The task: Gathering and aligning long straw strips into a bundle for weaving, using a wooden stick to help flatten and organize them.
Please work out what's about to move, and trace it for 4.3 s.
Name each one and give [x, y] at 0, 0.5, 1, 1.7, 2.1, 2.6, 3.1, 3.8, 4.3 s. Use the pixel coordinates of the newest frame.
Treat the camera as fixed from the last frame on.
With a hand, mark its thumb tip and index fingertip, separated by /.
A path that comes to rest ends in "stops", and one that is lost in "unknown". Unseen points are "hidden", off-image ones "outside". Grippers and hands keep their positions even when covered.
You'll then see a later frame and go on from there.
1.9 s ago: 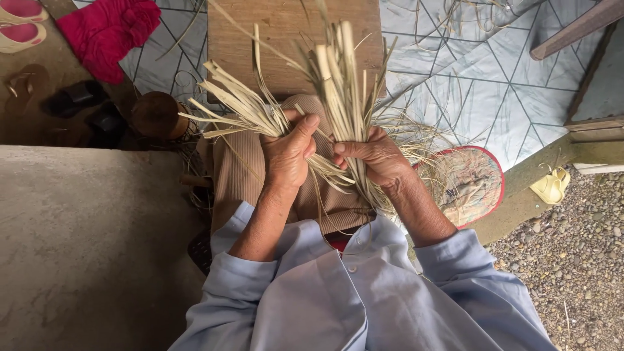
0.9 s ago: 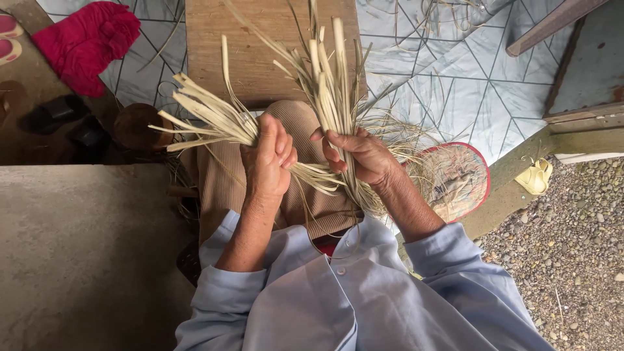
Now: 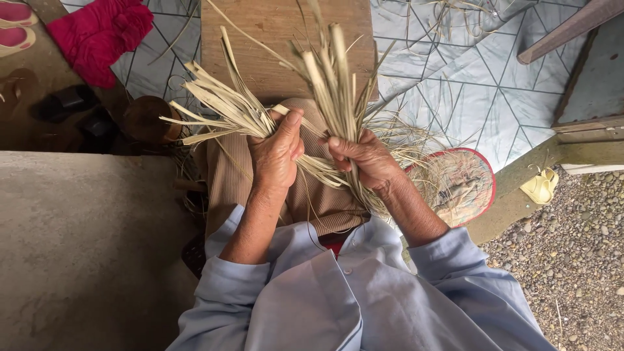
bundle of uneven straw strips: [343, 119] [349, 118] [334, 114] [369, 93] [353, 103] [326, 111] [342, 109] [331, 114] [356, 100]
left hand: [298, 110]/[299, 107] [310, 116]/[302, 117] [305, 112]/[310, 121] [266, 109]/[284, 128] [274, 110]/[286, 123] [309, 113]/[297, 107] [290, 111]/[283, 113] [298, 111]/[303, 115] [265, 110]/[284, 126]
right hand: [329, 138]/[328, 138] [334, 145]/[338, 142] [320, 140]/[323, 139] [354, 111]/[345, 123] [338, 125]/[330, 128] [325, 130]/[326, 159] [332, 123]/[325, 137] [315, 140]/[318, 140] [340, 122]/[332, 129]

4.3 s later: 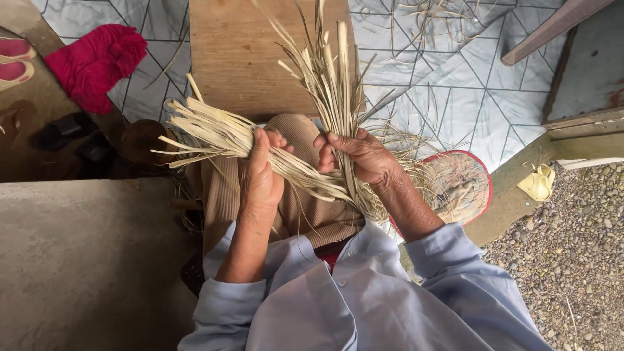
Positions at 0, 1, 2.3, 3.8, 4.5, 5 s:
bundle of pale straw strips: [240, 139] [249, 142] [245, 141] [218, 158] [222, 157] [221, 153]
bundle of uneven straw strips: [340, 115] [317, 135] [336, 120] [338, 134] [328, 151] [349, 126]
left hand: [253, 131]/[273, 144] [294, 132]/[287, 137] [266, 131]/[279, 140] [263, 147]/[251, 132] [256, 142]/[259, 135] [241, 140]/[261, 143]
right hand: [326, 137]/[320, 144] [300, 155]/[308, 166] [318, 142]/[314, 148] [326, 166]/[329, 168] [317, 183]/[330, 185] [341, 145]/[332, 155]

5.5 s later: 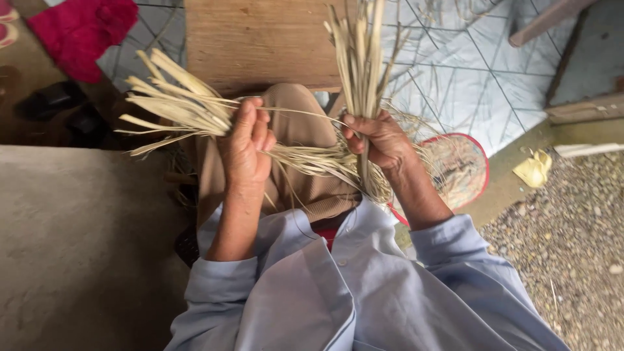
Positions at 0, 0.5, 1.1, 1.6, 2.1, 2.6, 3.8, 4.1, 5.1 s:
bundle of pale straw strips: [216, 117] [214, 120] [221, 115] [235, 120] [265, 118] [256, 119] [255, 118] [255, 119] [261, 118]
bundle of uneven straw strips: [363, 96] [410, 77] [333, 114] [331, 103] [307, 96] [331, 97] [333, 87] [332, 87] [326, 102]
left hand: [245, 104]/[258, 102] [238, 103]/[250, 98] [250, 102]/[252, 93] [282, 110]/[277, 103] [318, 113]/[301, 109] [297, 110]/[289, 120] [286, 110]/[286, 110] [299, 112]/[292, 107] [296, 108]/[302, 113]
right hand: [344, 120]/[343, 119] [387, 96]/[381, 102] [321, 140]/[325, 155] [315, 124]/[327, 141] [297, 128]/[298, 125] [315, 130]/[319, 122] [348, 86]/[314, 116] [333, 96]/[313, 117] [306, 128]/[311, 128]

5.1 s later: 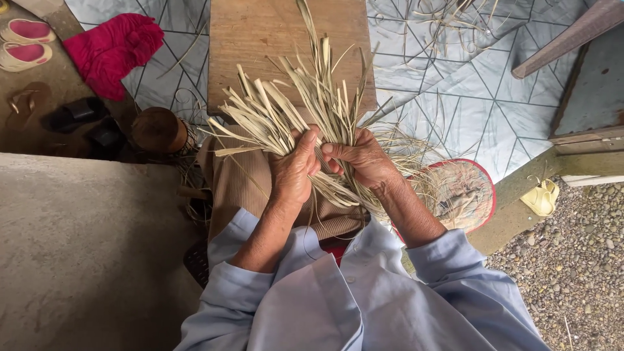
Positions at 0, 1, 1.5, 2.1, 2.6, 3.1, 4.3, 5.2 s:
bundle of pale straw strips: [279, 137] [276, 140] [271, 141] [264, 142] [267, 138] [275, 137] [284, 141] [273, 140]
bundle of uneven straw strips: [339, 125] [338, 126] [344, 121] [350, 120] [346, 119] [335, 121] [335, 103] [336, 124]
left hand: [313, 129]/[317, 134] [313, 128]/[311, 143] [309, 131]/[299, 127] [299, 128]/[297, 131] [301, 129]/[297, 129] [313, 131]/[307, 127] [327, 130]/[318, 130] [310, 128]/[307, 129]
right hand: [320, 148]/[325, 149] [318, 147]/[322, 154] [323, 141]/[326, 144] [328, 135]/[330, 139] [324, 138]/[327, 138] [312, 138]/[317, 136] [304, 118]/[306, 115] [316, 148]/[329, 144]

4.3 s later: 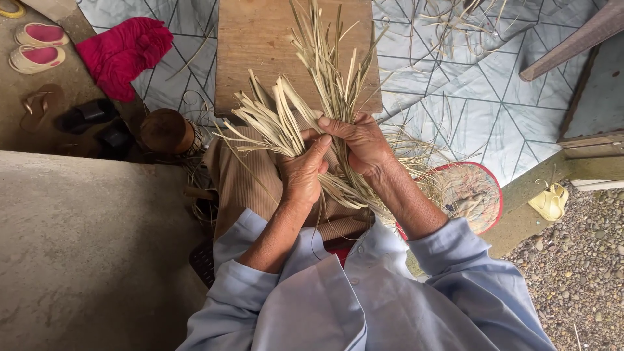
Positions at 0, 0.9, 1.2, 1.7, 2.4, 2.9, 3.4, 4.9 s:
bundle of pale straw strips: [289, 142] [278, 141] [276, 139] [267, 140] [275, 140] [273, 139] [270, 140] [276, 141]
bundle of uneven straw strips: [339, 105] [340, 127] [356, 113] [365, 113] [348, 120] [346, 126] [356, 124] [345, 127]
left hand: [331, 132]/[322, 132] [314, 130]/[312, 131] [299, 132]/[305, 135] [290, 133]/[299, 142] [314, 133]/[307, 123] [306, 127]/[303, 132] [304, 128]/[300, 129] [311, 140]/[312, 137]
right hand: [309, 120]/[311, 117] [320, 150]/[333, 146] [333, 132]/[331, 131] [344, 132]/[336, 127] [328, 131]/[326, 151] [321, 140]/[326, 150] [333, 148]/[337, 141] [329, 163]/[334, 159]

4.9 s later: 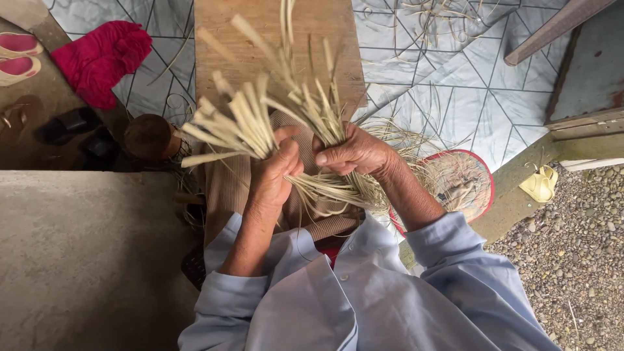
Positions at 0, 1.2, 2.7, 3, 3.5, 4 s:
bundle of pale straw strips: [259, 142] [243, 146] [250, 145] [247, 143] [240, 144] [232, 140]
bundle of uneven straw strips: [329, 125] [338, 102] [344, 113] [341, 123] [356, 111] [374, 102]
left hand: [294, 140]/[296, 136] [273, 135]/[280, 131] [289, 135]/[285, 126] [277, 131]/[280, 126] [257, 130]/[274, 138] [249, 128]/[265, 139]
right hand: [315, 162]/[319, 158] [336, 119]/[334, 144] [325, 133]/[334, 143] [324, 145]/[334, 153] [340, 128]/[338, 137] [355, 118]/[353, 121]

